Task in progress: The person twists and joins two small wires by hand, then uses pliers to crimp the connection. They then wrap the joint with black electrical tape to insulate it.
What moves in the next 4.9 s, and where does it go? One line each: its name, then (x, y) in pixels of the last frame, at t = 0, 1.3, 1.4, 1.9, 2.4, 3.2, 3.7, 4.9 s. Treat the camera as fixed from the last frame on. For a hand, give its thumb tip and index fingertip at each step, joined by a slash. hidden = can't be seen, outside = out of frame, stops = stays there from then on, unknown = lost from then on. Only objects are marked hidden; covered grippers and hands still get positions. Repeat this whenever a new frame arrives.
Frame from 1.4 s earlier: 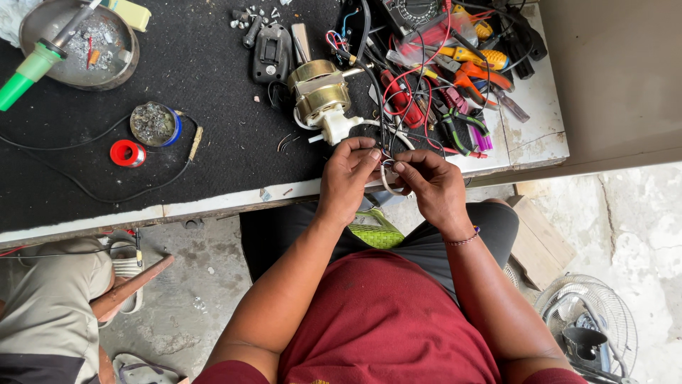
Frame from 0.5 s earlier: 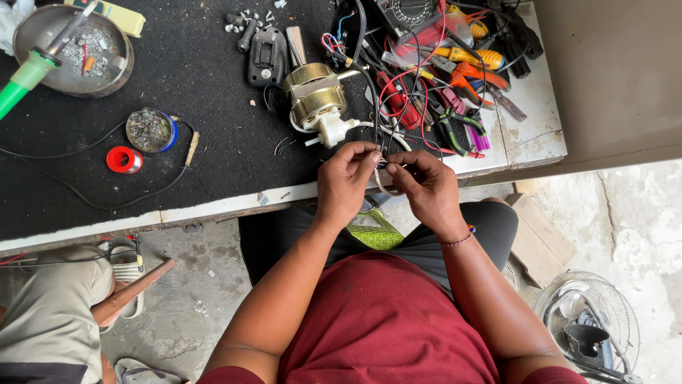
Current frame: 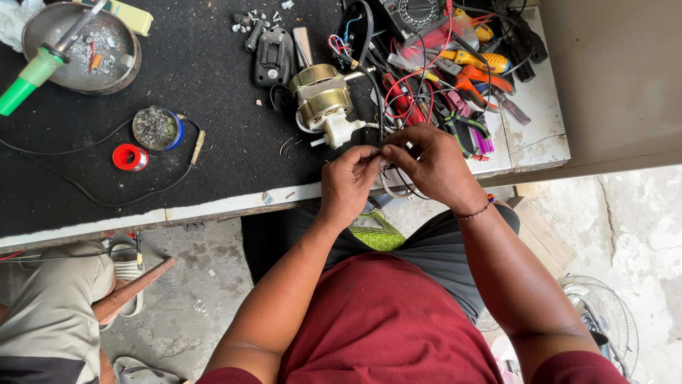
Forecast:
black analog multimeter: (416, 13) (416, 13) (416, 13) (416, 13) (416, 13) (416, 13) outside (466, 10)
right hand: (382, 146)/(385, 137) (395, 159)/(393, 159) (395, 163)/(391, 161) (394, 163)/(390, 161) (392, 163)/(391, 163) (433, 38)/(452, 9) (419, 2)/outside (390, 8)/outside

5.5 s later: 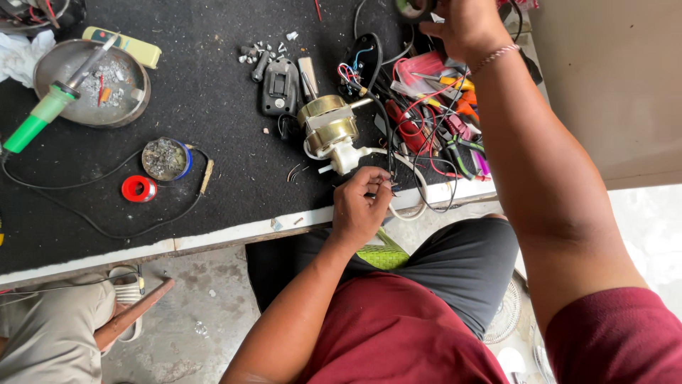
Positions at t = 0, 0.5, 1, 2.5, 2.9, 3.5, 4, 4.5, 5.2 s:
black electrical tape roll: (413, 6) (456, 142) (461, 173) (341, 197) (340, 198) (336, 197) (376, 190) (389, 215) (384, 217)
thin metal cutter blade: hidden hidden hidden hidden hidden (450, 129) (424, 196) (432, 208) (424, 213)
left hand: (384, 183)/(387, 178) (386, 182)/(385, 178) (388, 212)/(369, 177) (330, 194)/(335, 175) (331, 194)/(333, 177) (325, 192)/(323, 175) (360, 192)/(357, 166) (394, 239)/(391, 182) (388, 239)/(390, 187)
right hand: outside (473, 146)/(467, 126) (447, 192)/(466, 164) (389, 126)/(399, 125) (390, 124)/(400, 128) (463, 122)/(466, 132) (392, 212)/(393, 188) (400, 231)/(402, 202) (424, 212)/(410, 197)

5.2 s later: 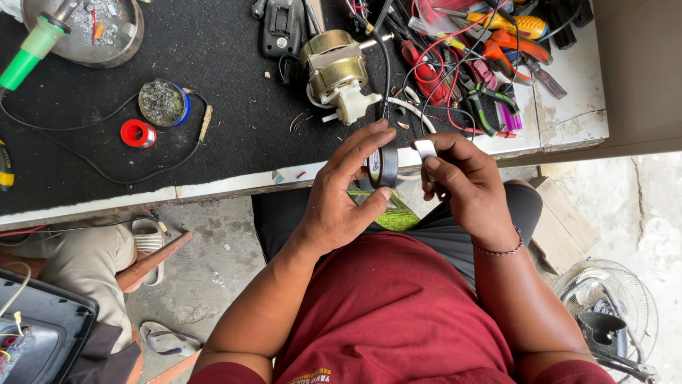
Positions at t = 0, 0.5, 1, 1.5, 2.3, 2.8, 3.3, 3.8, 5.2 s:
thin metal cutter blade: (430, 164) (443, 170) (432, 158) (421, 172) (413, 183) (415, 182) (413, 183) (412, 183) (421, 177)
left hand: (387, 189)/(390, 130) (392, 193)/(400, 135) (386, 188)/(361, 143) (383, 183)/(384, 172) (386, 182)/(386, 172) (386, 182)/(387, 171) (387, 183)/(387, 172) (392, 182)/(387, 172) (400, 176)/(389, 168)
right hand: (430, 163)/(416, 146) (414, 173)/(409, 154) (432, 160)/(418, 133) (419, 173)/(412, 153) (413, 181)/(411, 153) (416, 180)/(414, 155) (414, 181)/(412, 156) (412, 182)/(412, 153) (423, 178)/(423, 157)

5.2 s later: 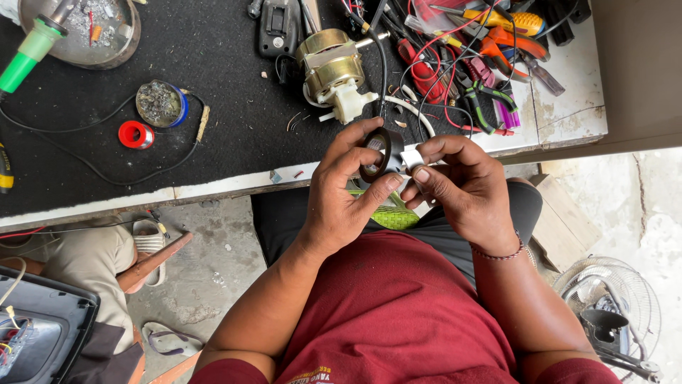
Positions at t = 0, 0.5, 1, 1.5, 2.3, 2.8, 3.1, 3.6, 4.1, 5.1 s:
black electrical tape roll: (382, 155) (380, 152) (378, 153) (378, 155) (377, 159) (375, 167) (375, 170) (385, 169) (386, 174) (391, 187)
thin metal cutter blade: (418, 175) (411, 180) (412, 180) (408, 182) (436, 168) (450, 184) (449, 182) (445, 177) (455, 181) (456, 179)
left hand: (395, 174)/(385, 166) (395, 173)/(382, 165) (394, 173)/(380, 166) (392, 172)/(380, 167) (402, 181)/(366, 139) (408, 197)/(367, 136) (413, 200)/(371, 138) (408, 194)/(395, 131) (417, 199)/(391, 136) (419, 206)/(409, 154)
right hand: (419, 176)/(420, 155) (409, 177)/(411, 158) (408, 177)/(412, 154) (404, 181)/(408, 158) (435, 170)/(441, 150) (413, 192)/(418, 153) (403, 176)/(406, 160) (416, 161)/(414, 163) (424, 173)/(432, 145) (418, 166)/(418, 165)

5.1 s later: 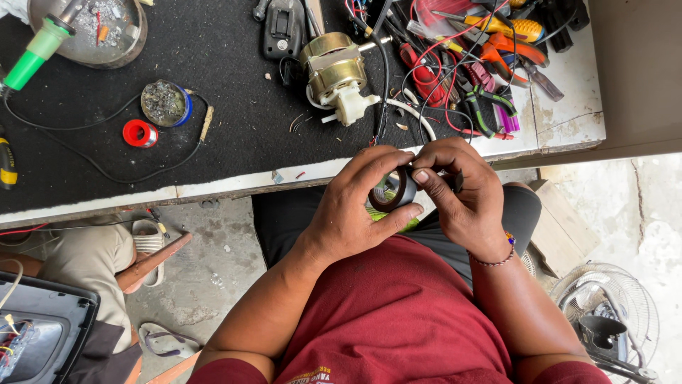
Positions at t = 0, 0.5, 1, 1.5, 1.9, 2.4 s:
thin metal cutter blade: (456, 181) (458, 181) (461, 180) (465, 176) (461, 175) (460, 166)
left hand: (420, 207)/(410, 155) (426, 220)/(405, 166) (432, 220)/(400, 171) (420, 215)/(405, 156) (423, 211)/(419, 166) (419, 212)/(419, 167)
right hand: (419, 167)/(419, 167) (423, 165)/(421, 165) (425, 159)/(425, 156) (424, 158)/(426, 153) (422, 158)/(423, 154) (424, 157)/(431, 125)

